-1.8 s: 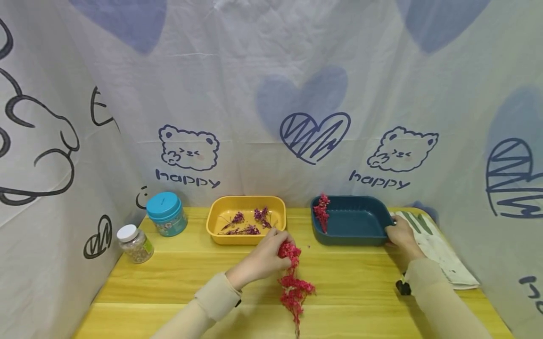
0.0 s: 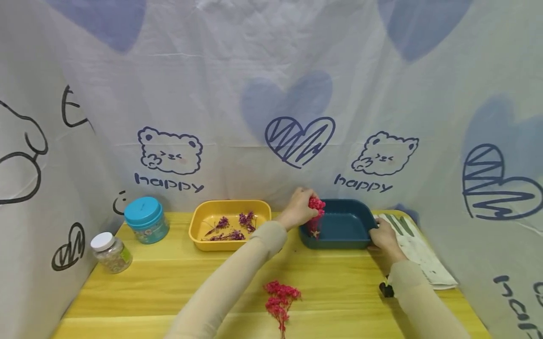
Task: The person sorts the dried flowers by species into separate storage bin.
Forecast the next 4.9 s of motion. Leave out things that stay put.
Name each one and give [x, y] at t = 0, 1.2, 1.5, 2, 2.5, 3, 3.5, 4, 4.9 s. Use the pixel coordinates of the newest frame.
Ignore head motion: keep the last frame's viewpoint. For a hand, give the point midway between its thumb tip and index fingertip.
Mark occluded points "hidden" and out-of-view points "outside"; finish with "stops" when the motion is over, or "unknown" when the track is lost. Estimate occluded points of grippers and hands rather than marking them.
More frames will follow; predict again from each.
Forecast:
pink dried flower sprig: [316, 209] [325, 220] [326, 224] [332, 225] stops
left hand: [313, 206] [322, 212] [321, 212] [309, 204] [298, 219] [291, 242] [289, 272] [286, 290] [287, 291]

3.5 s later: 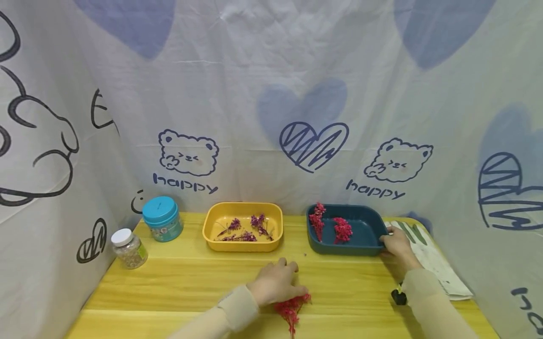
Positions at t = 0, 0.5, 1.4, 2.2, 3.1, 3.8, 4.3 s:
pink dried flower sprig with long stem: [290, 306] [296, 302] [297, 301] [309, 271] [329, 235] [344, 224] [354, 223]
left hand: [299, 275] [297, 293] [298, 294] [314, 264] [330, 226] [342, 216] [352, 214]

